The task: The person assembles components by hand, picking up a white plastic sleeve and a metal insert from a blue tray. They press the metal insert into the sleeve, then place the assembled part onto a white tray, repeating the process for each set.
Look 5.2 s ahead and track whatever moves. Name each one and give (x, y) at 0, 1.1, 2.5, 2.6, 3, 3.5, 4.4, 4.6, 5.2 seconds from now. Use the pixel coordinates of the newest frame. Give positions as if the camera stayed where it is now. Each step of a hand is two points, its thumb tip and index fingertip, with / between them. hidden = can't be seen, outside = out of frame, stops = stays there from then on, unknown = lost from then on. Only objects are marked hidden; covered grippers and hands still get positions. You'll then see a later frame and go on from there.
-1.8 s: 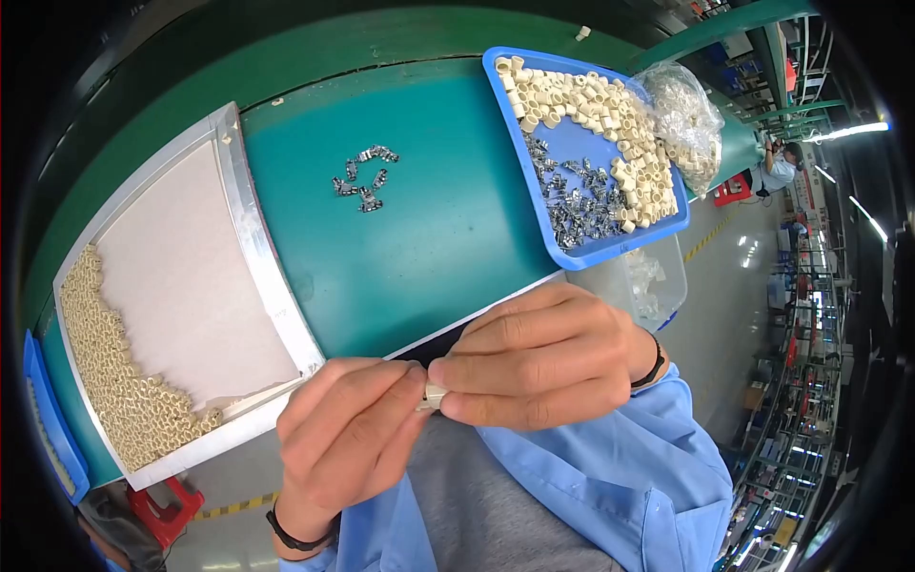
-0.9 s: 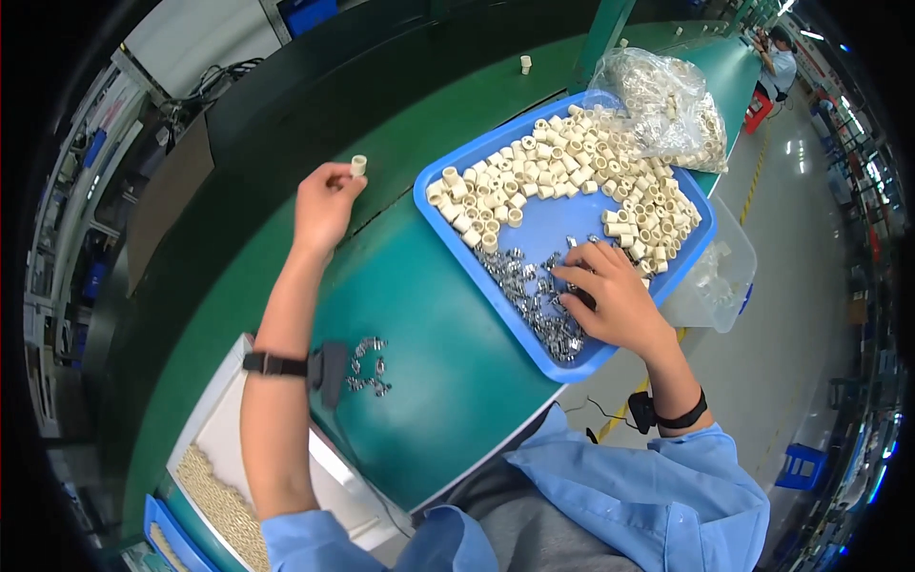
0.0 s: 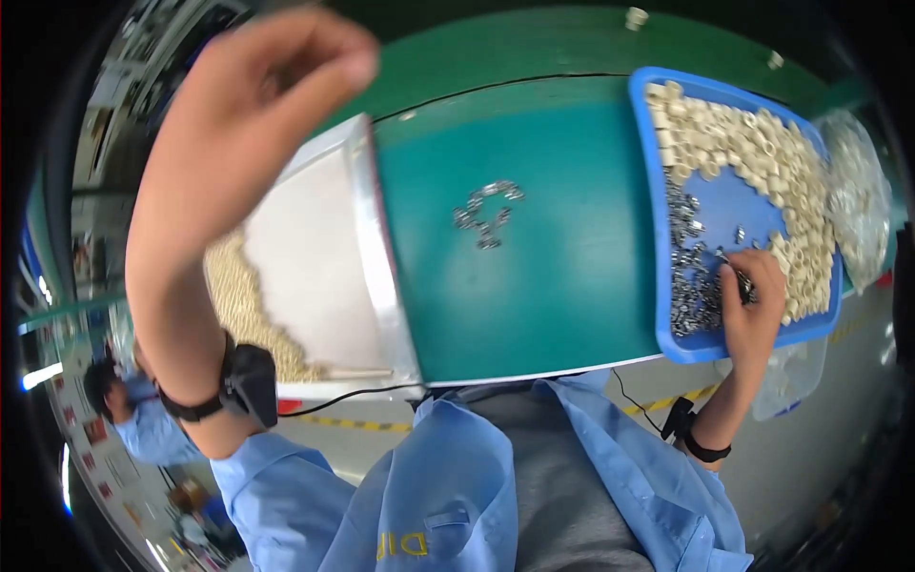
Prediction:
small cream plastic base: hidden hidden hidden (336, 323) (328, 319) (388, 345) (416, 398) (411, 403) (396, 387)
small metal insert: hidden hidden (524, 291) (519, 296) (501, 314) (474, 339) (419, 407) (417, 405) (433, 404)
left hand: (370, 72)/(372, 63) (276, 320)/(276, 315) (331, 326)/(322, 309) (327, 328)/(311, 312) (336, 322)/(321, 322) (386, 349)/(379, 337) (428, 398)/(411, 378) (424, 399)/(404, 382) (413, 388)/(391, 370)
right hand: (733, 272)/(736, 261) (746, 276)/(746, 263) (528, 302)/(531, 287) (525, 302)/(526, 286) (532, 296)/(529, 291) (484, 338)/(466, 327) (433, 426)/(445, 422) (428, 419)/(444, 413) (513, 317)/(520, 311)

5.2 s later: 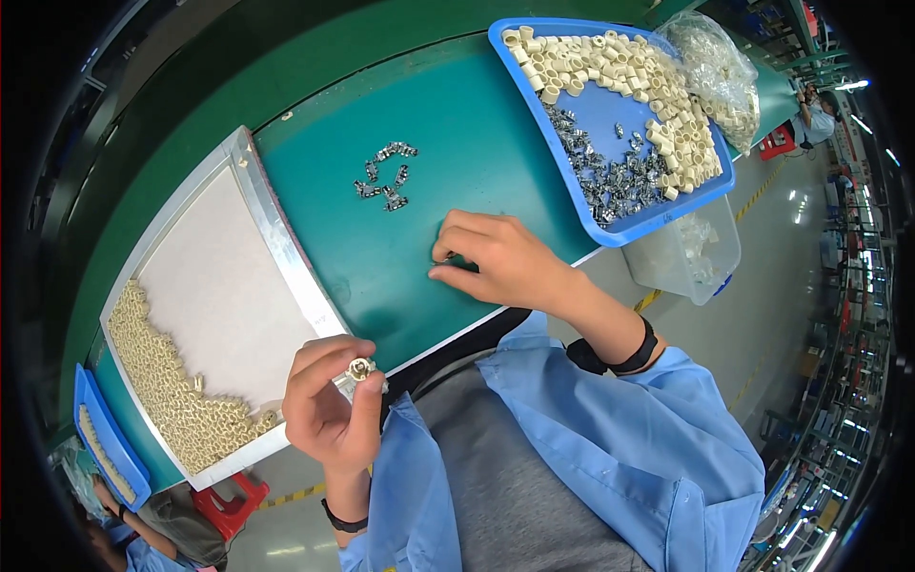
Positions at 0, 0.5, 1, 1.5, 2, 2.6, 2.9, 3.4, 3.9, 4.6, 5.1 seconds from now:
small cream plastic base: (359, 369) (376, 382) (380, 388) (385, 394) (393, 393) (397, 397) (400, 397) (405, 417) (374, 368) (389, 343) (426, 340)
small metal insert: (411, 354) (422, 350) hidden hidden hidden hidden hidden (411, 415) (368, 365) (384, 342) (432, 337)
white plastic sleeve: hidden hidden hidden hidden hidden hidden hidden hidden hidden (596, 83) (464, 313)
left hand: (375, 370)/(346, 353) (383, 380)/(358, 363) (386, 398)/(368, 367) (392, 395)/(371, 367) (403, 393)/(380, 370) (405, 395)/(385, 372) (410, 395)/(388, 371) (436, 427)/(391, 390) (381, 394)/(361, 343) (393, 358)/(380, 315) (426, 354)/(409, 309)
right hand: (442, 269)/(448, 259) (447, 333)/(429, 322) (435, 390)/(440, 386) (439, 389)/(457, 386) (452, 390)/(467, 388) (455, 391)/(450, 391) (449, 393)/(443, 393) (448, 401)/(417, 413) (475, 301)/(440, 278) (598, 85)/(600, 73) (488, 321)/(470, 292)

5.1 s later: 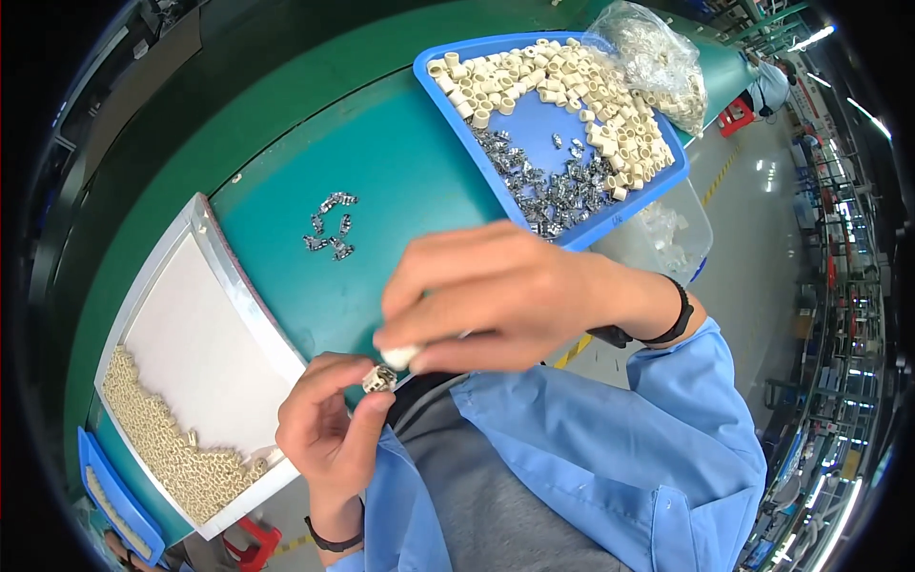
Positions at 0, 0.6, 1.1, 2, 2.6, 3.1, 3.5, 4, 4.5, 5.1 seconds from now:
small cream plastic base: (379, 380) (389, 427) hidden hidden hidden hidden hidden hidden hidden hidden
small metal insert: (386, 376) (392, 428) hidden hidden hidden hidden hidden hidden hidden hidden
white plastic sleeve: (400, 355) (406, 423) (379, 356) (412, 19) (442, 11) (442, 11) (442, 11) (442, 11) hidden hidden
small cream plastic base: hidden hidden hidden hidden hidden hidden (193, 428) (287, 393) (355, 368) (363, 390)
small metal insert: hidden hidden hidden hidden hidden hidden hidden hidden (380, 345) (368, 378)
left hand: (384, 392)/(361, 353) (405, 435)/(381, 410) (386, 371)/(380, 348) (406, 34)/(397, 33) outside (184, 446)/(179, 441) (195, 438)/(185, 433) (290, 403)/(278, 390) (359, 370)/(337, 350) (373, 389)/(342, 373)
right hand: (426, 359)/(402, 336) (418, 431)/(399, 406) (417, 354)/(377, 317) (563, 206)/(565, 193) (588, 180)/(588, 175) (547, 197)/(541, 186) (446, 265)/(428, 258) (430, 281)/(423, 276) (398, 342)/(386, 326) (387, 381)/(379, 363)

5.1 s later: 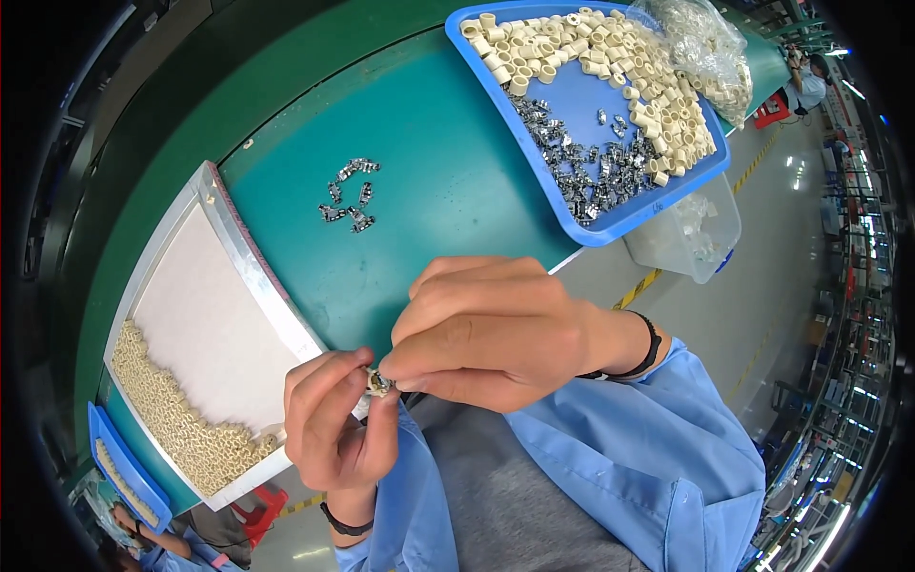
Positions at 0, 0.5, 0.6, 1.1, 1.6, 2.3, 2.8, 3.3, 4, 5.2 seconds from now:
small cream plastic base: (377, 383) (379, 395) (368, 381) (354, 339) (373, 411) (385, 396) (395, 392) (392, 397) hidden hidden
small metal insert: (382, 379) (367, 357) (364, 353) (354, 337) (376, 411) (394, 394) (401, 389) hidden hidden hidden
white plastic sleeve: hidden hidden hidden hidden (546, 108) (423, 387) (418, 384) (399, 391) (396, 308) outside
left hand: (388, 380)/(354, 367) (387, 384)/(363, 365) (377, 367)/(358, 344) (363, 342)/(348, 313) (380, 414)/(357, 376) (381, 395)/(364, 382) (385, 389)/(378, 378) (392, 387)/(377, 379) (395, 307)/(384, 286) outside
right hand: (403, 381)/(395, 364) (395, 398)/(378, 381) (404, 377)/(381, 359) (550, 83)/(548, 70) (558, 113)/(556, 108) (435, 398)/(411, 369) (411, 382)/(413, 363) (406, 402)/(408, 392) (406, 290)/(394, 272) (592, 142)/(599, 134)

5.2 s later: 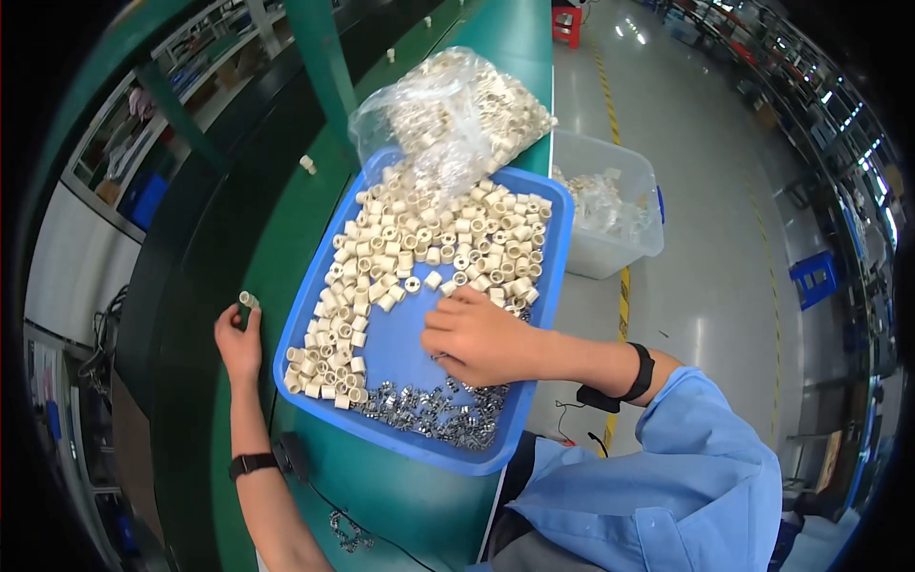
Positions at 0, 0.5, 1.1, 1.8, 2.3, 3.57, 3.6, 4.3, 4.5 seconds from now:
left hand: (250, 311)/(239, 307) outside outside outside outside outside stops
right hand: (448, 358)/(445, 353) (460, 404)/(436, 399) (431, 539)/(419, 543) outside outside outside stops

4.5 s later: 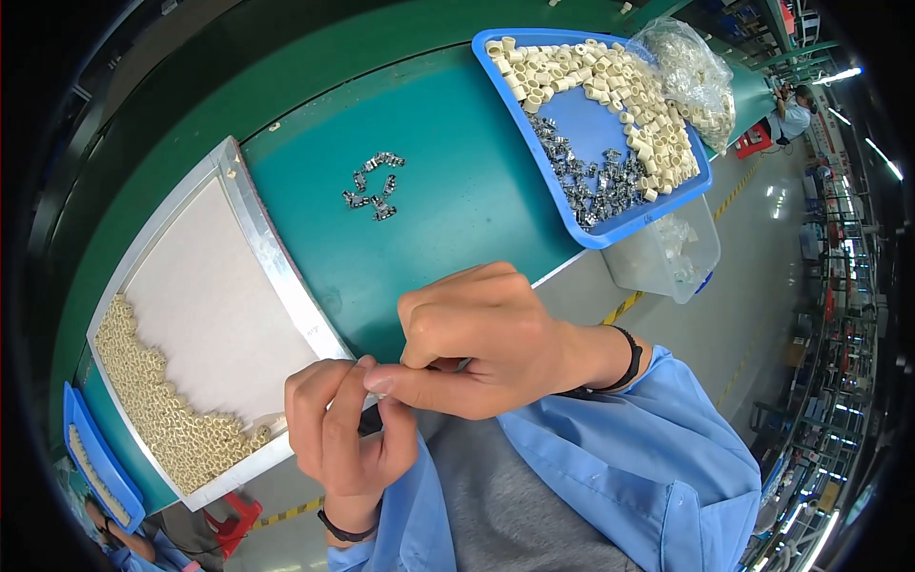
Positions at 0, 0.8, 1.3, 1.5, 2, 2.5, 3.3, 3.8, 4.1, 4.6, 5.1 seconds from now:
small cream plastic base: (377, 396) (382, 416) (398, 432) (399, 439) (403, 444) (395, 453) (402, 449) (403, 447) (409, 446) (416, 446) (422, 451)
small metal insert: hidden (387, 416) (404, 428) (405, 437) (408, 442) (405, 454) (410, 446) (411, 443) (429, 420) (421, 440) (431, 446)
left hand: (380, 385)/(363, 360) (390, 415)/(379, 382) (407, 431)/(398, 401) (409, 435)/(400, 407) (416, 438)/(407, 411) (413, 440)/(398, 415) (412, 438)/(397, 409) (414, 439)/(399, 410) (416, 438)/(401, 409) (421, 439)/(406, 410) (430, 438)/(420, 417)
right hand: (374, 383)/(428, 367) (404, 431)/(395, 411) (422, 455)/(413, 429) (423, 458)/(413, 433) (425, 462)/(420, 436) (425, 461)/(425, 441) (427, 455)/(423, 439) (423, 456)/(419, 438) (436, 434)/(431, 402) (427, 454)/(422, 429) (446, 448)/(450, 438)

